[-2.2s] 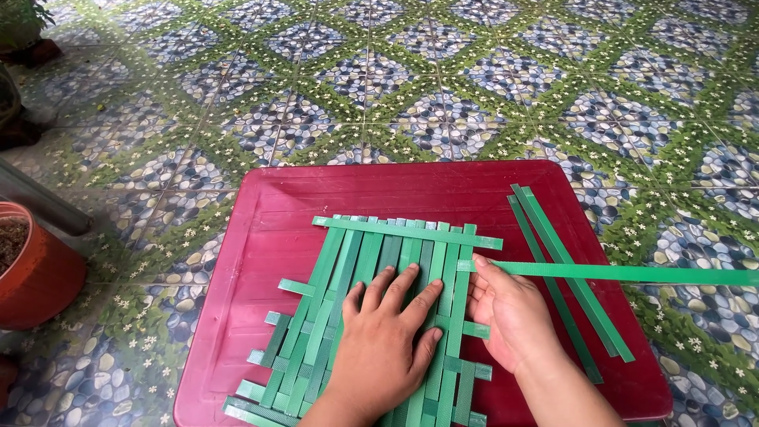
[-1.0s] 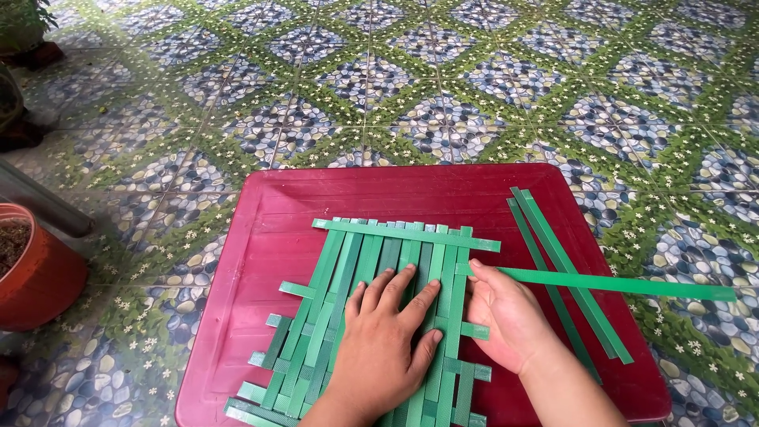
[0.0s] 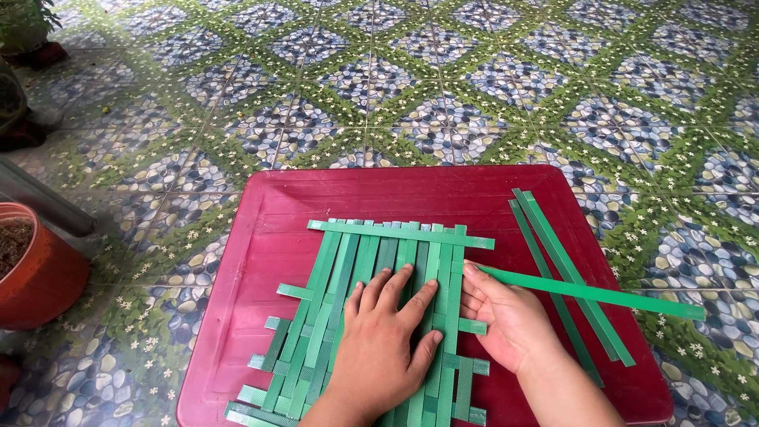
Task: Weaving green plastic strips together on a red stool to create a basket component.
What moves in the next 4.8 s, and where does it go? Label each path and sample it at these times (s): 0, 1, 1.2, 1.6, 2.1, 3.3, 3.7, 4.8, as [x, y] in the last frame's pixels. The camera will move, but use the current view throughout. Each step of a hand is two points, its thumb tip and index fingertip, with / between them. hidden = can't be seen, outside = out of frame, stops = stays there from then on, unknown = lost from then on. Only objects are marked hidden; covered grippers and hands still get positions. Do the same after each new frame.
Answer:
woven green strip panel: [370, 323] [371, 322] [373, 323] [373, 322] [373, 322] [349, 332] [349, 336] [339, 335]
green plastic strip: [575, 291] [568, 274] [570, 274] [566, 278] [567, 278] [537, 279] [548, 286] [515, 299]
left hand: [439, 335]/[433, 283] [442, 340]/[438, 287] [442, 341]/[438, 288] [441, 341]/[439, 287] [442, 339]/[438, 286] [408, 248]/[407, 247] [403, 248]/[402, 250] [377, 266]/[380, 238]
right hand: [463, 267]/[456, 266] [480, 256]/[458, 252] [484, 254]/[461, 251] [488, 255]/[457, 250] [484, 256]/[464, 253] [433, 285]/[440, 272] [435, 287]/[427, 279] [431, 279]/[419, 281]

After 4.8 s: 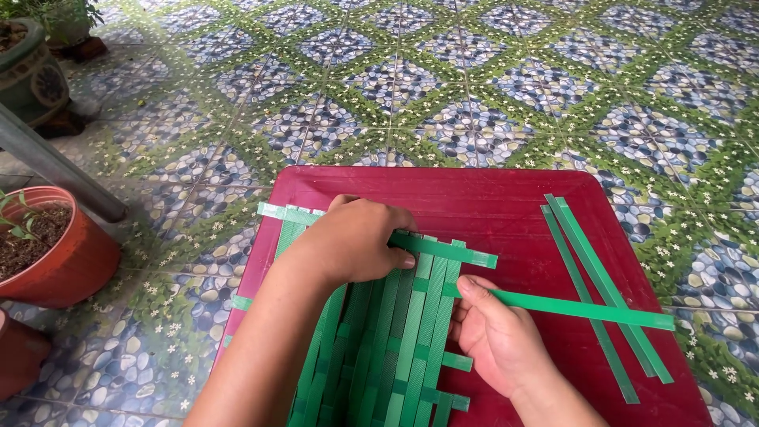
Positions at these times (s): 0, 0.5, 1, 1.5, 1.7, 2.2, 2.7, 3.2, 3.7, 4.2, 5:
green plastic strip: [550, 305] [546, 301] [549, 305] [551, 307] [551, 307] [553, 304] [540, 310] stops
left hand: [408, 262]/[411, 236] [396, 266]/[416, 235] [402, 254]/[406, 230] [407, 262]/[399, 234] [408, 264]/[398, 235] [408, 265]/[399, 234] [394, 264]/[403, 236] [383, 266]/[399, 233] [355, 254]/[404, 235] stops
right hand: [462, 279]/[449, 280] [462, 278]/[447, 278] [457, 283]/[450, 276] [456, 283]/[449, 285] [455, 283]/[449, 285] [487, 280]/[452, 270] [465, 284]/[444, 282] [472, 280]/[446, 274] [471, 280]/[440, 272] [475, 280]/[450, 274] [478, 278]/[465, 276]

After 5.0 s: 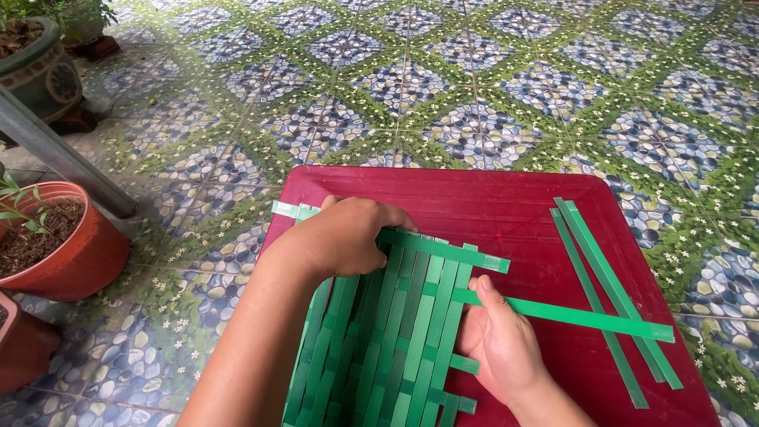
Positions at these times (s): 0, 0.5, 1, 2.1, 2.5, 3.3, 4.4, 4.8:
green plastic strip: [546, 311] [546, 315] [548, 315] [558, 324] [548, 334] [528, 303] stops
left hand: [367, 257]/[414, 236] [370, 257]/[410, 233] [381, 258]/[382, 248] [388, 264]/[387, 245] [389, 262]/[386, 243] [376, 253]/[378, 237] [348, 264]/[368, 227] [352, 262]/[375, 230]
right hand: [487, 279]/[473, 278] [465, 288]/[473, 284] [468, 289]/[476, 283] [486, 286]/[460, 309] [459, 291]/[466, 292] [482, 287]/[458, 275] [472, 285]/[438, 277] [465, 289]/[444, 285]

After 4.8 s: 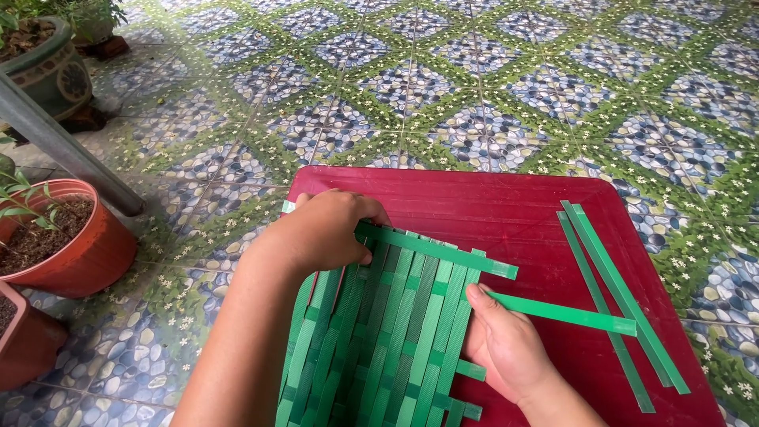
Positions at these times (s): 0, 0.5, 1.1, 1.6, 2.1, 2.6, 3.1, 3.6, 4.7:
woven green strip panel: [375, 330] [375, 330] [374, 331] [377, 332] [375, 331] [375, 331] [375, 332] [361, 323] [359, 323]
green plastic strip: [536, 308] [536, 309] [538, 311] [540, 314] [538, 311] [538, 313] [528, 308] [508, 281] [497, 273]
left hand: [360, 262]/[383, 230] [365, 244]/[380, 226] [377, 235]/[369, 234] [379, 236]/[373, 237] [363, 275]/[376, 230] [363, 274]/[374, 230] [364, 256]/[375, 232] [342, 246]/[353, 225] [309, 241]/[352, 220]
right hand: [472, 290]/[451, 286] [473, 289]/[447, 286] [470, 292]/[454, 284] [473, 295]/[457, 301] [472, 293]/[457, 296] [470, 293]/[453, 296] [464, 292]/[466, 317] [500, 280]/[468, 263] [510, 266]/[499, 262]

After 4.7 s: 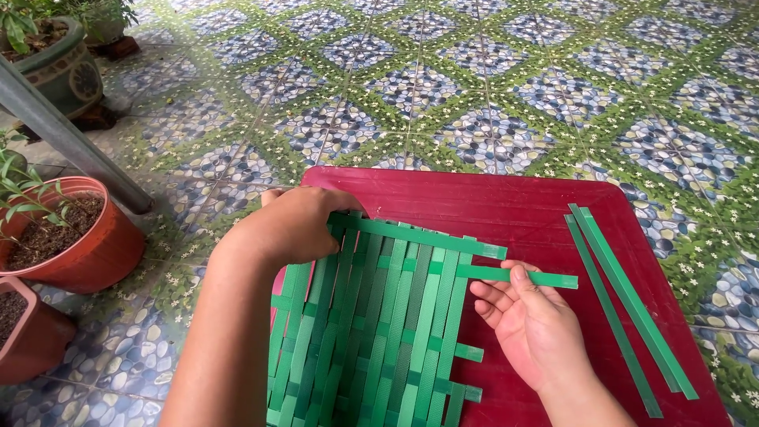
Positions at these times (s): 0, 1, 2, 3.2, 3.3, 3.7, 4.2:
woven green strip panel: [366, 323] [371, 325] [374, 327] stops
green plastic strip: [504, 275] [505, 282] [509, 286] [516, 290] [517, 291] [522, 292] [523, 294]
left hand: [318, 241]/[361, 221] [295, 208]/[291, 207] [343, 277]/[327, 258] [329, 260]/[309, 256] [332, 260]/[309, 256] [333, 264]/[313, 258] [328, 265]/[314, 259]
right hand: [517, 269]/[506, 265] [486, 281]/[475, 284] [514, 274]/[490, 267] [499, 276]/[479, 268] [496, 278]/[478, 271] [495, 278]/[476, 268] [491, 281]/[476, 273]

